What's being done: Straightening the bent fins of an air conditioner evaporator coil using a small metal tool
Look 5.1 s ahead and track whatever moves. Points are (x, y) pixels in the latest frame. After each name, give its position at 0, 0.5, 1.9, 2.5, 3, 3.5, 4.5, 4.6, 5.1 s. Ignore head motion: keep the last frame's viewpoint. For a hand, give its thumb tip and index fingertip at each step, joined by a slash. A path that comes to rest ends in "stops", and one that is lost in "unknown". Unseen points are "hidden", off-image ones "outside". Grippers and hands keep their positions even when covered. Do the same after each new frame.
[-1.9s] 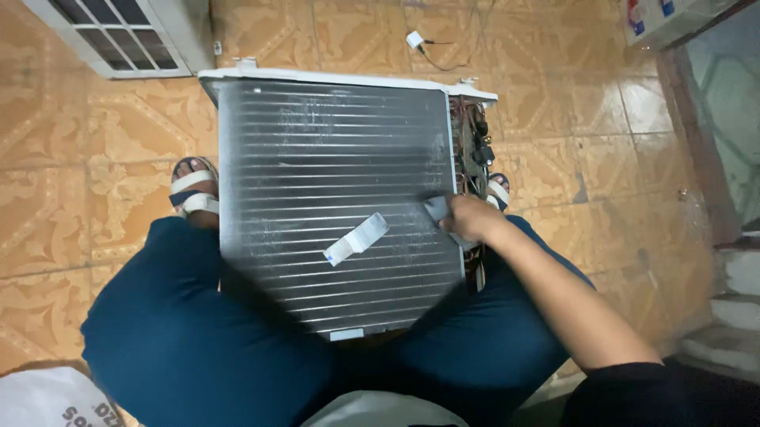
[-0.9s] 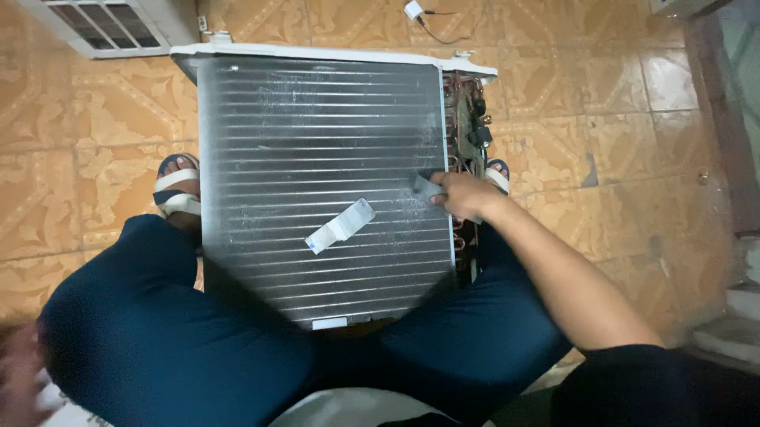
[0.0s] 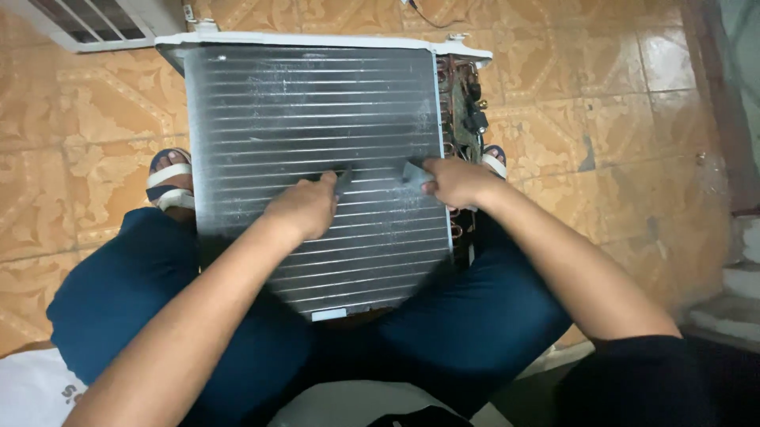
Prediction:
bent gray metal bracket: (427, 180) (415, 186) (412, 192) (410, 189) (384, 186) (305, 195) (316, 186) stops
bent gray metal bracket: (334, 193) (370, 202) (376, 204) (369, 199) (189, 158) (217, 171) (258, 176) stops
left hand: (329, 206)/(328, 181) (369, 208)/(368, 209) (374, 212)/(372, 205) (370, 211)/(366, 202) (179, 163)/(188, 160) (210, 176)/(214, 178) (255, 192)/(255, 198) (257, 190)/(257, 195) (257, 194)/(256, 190)
right hand: (427, 185)/(428, 173) (413, 194)/(425, 201) (410, 199)/(420, 203) (403, 196)/(411, 192) (382, 192)/(386, 181) (289, 186)/(291, 185) (301, 178)/(308, 185) (298, 179)/(306, 187) (295, 181)/(305, 188)

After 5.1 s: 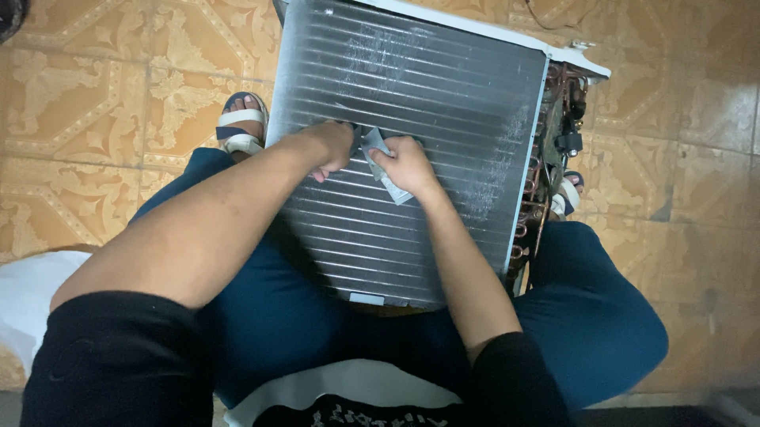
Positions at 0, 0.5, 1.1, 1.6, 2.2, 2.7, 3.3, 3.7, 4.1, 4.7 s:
bent gray metal bracket: (342, 145) (343, 146) (343, 145) (340, 149) (338, 150) (338, 140) (334, 152) (335, 154) (336, 153) (324, 144)

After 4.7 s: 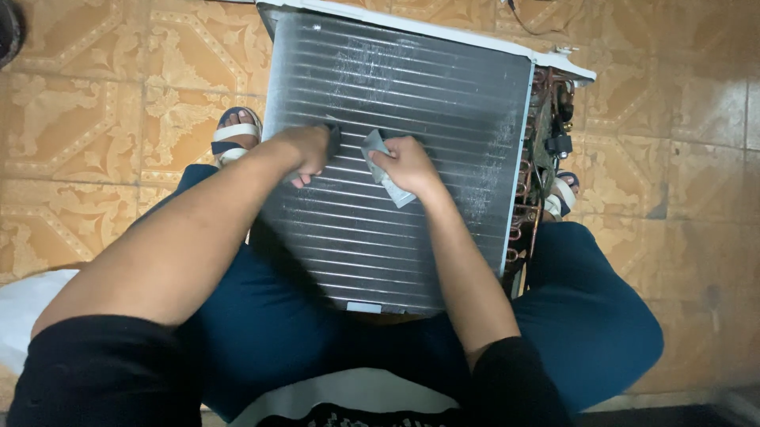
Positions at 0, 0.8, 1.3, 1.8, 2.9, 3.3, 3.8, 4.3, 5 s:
bent gray metal bracket: (387, 170) (379, 173) (378, 174) (375, 176) (361, 181) (332, 201) stops
bent gray metal bracket: (315, 154) (327, 162) (327, 162) (327, 165) (290, 157) (287, 176) stops
left hand: (314, 165)/(315, 170) (329, 167)/(327, 159) (330, 171)/(329, 156) (328, 173)/(328, 168) (285, 171)/(281, 185) (281, 182)/(274, 195) (281, 192)/(268, 198) (290, 182)/(278, 199) (287, 187)/(279, 203)
right hand: (370, 160)/(379, 169) (362, 164)/(376, 175) (362, 164)/(374, 176) (361, 166)/(371, 176) (348, 173)/(355, 178) (315, 192)/(323, 194) stops

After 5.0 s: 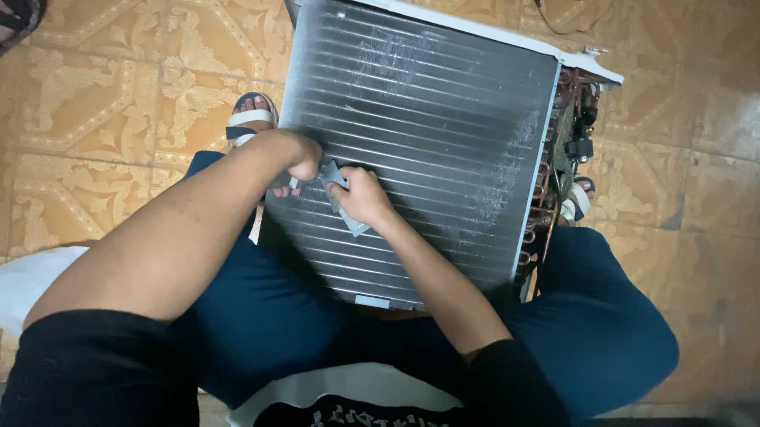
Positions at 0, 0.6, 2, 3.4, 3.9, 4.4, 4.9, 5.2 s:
bent gray metal bracket: (343, 198) (350, 192) (346, 199) (530, 222) (517, 220) stops
bent gray metal bracket: (305, 170) (301, 157) (306, 171) (457, 218) (460, 228) stops
left hand: (302, 177)/(293, 193) (297, 158)/(291, 179) (304, 174)/(301, 187) (467, 216)/(462, 209) (469, 226)/(463, 227) stops
right hand: (328, 189)/(334, 188) (339, 181)/(340, 185) (334, 187)/(333, 187) (523, 232)/(527, 224) (513, 218)/(512, 211) (508, 222)/(511, 217) stops

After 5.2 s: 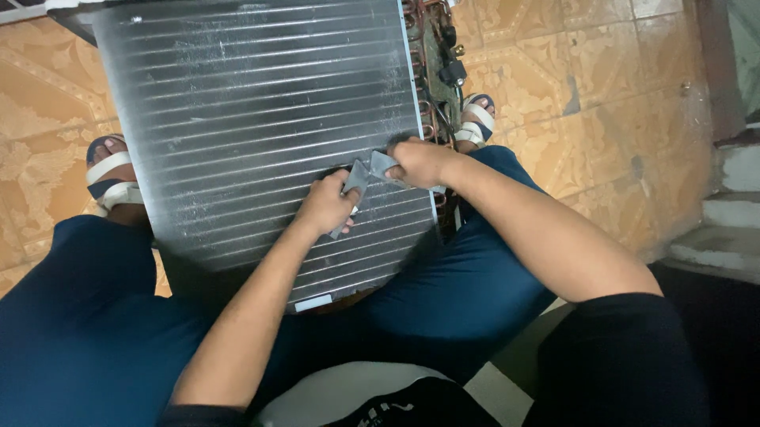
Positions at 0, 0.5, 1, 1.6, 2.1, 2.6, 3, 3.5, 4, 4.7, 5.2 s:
bent gray metal bracket: (403, 172) (401, 174) (401, 160) (391, 162) (379, 188) (394, 161) (408, 159) (406, 166) stops
bent gray metal bracket: (348, 198) (350, 198) (343, 189) (268, 202) (213, 195) (157, 188) (323, 213) (355, 194) (362, 192) (368, 191) (368, 192)
left hand: (355, 192)/(355, 194) (355, 193)/(353, 191) (347, 178)/(351, 177) (256, 217)/(270, 193) (115, 192)/(127, 183) (136, 214)/(147, 212) (309, 242)/(314, 210) (355, 205)/(352, 192) (359, 201)/(357, 194) (365, 198)/(367, 204) (368, 198)/(367, 201)
right hand: (390, 174)/(395, 168) (387, 178)/(398, 172) (385, 157)/(396, 154) (389, 169)/(385, 162) (392, 213)/(377, 182) (406, 179)/(386, 150) (425, 174)/(404, 151) (407, 173)/(422, 167) (411, 170)/(427, 166) stops

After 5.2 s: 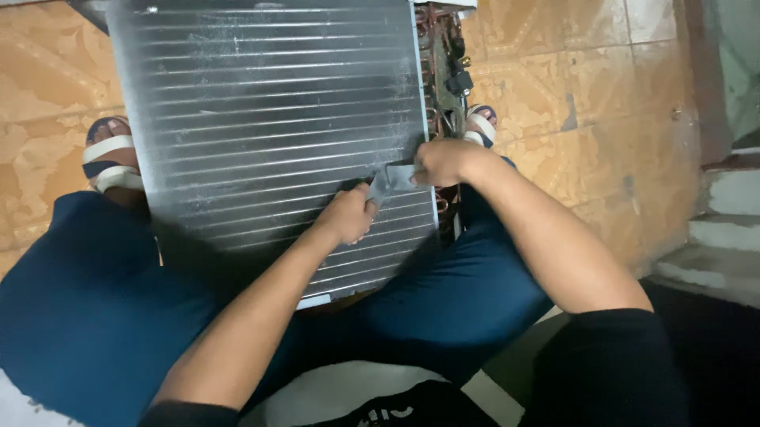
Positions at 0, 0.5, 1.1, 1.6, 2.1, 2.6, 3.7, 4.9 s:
bent gray metal bracket: (414, 177) (411, 173) (313, 184) (258, 195) (254, 206) (250, 209) (251, 188) (251, 206)
bent gray metal bracket: (372, 198) (258, 178) (178, 187) (187, 195) (197, 199) (192, 193) (170, 172) (192, 191)
left hand: (371, 204)/(369, 207) (261, 199)/(263, 182) (163, 210)/(164, 221) (174, 212)/(175, 230) (184, 213)/(180, 234) (180, 206)/(181, 227) (169, 176)/(169, 170) (185, 205)/(185, 219)
right hand: (420, 181)/(433, 178) (413, 183)/(412, 175) (303, 185)/(306, 180) (237, 198)/(239, 186) (236, 208)/(240, 196) (230, 206)/(235, 192) (235, 180)/(231, 170) (233, 202)/(232, 192)

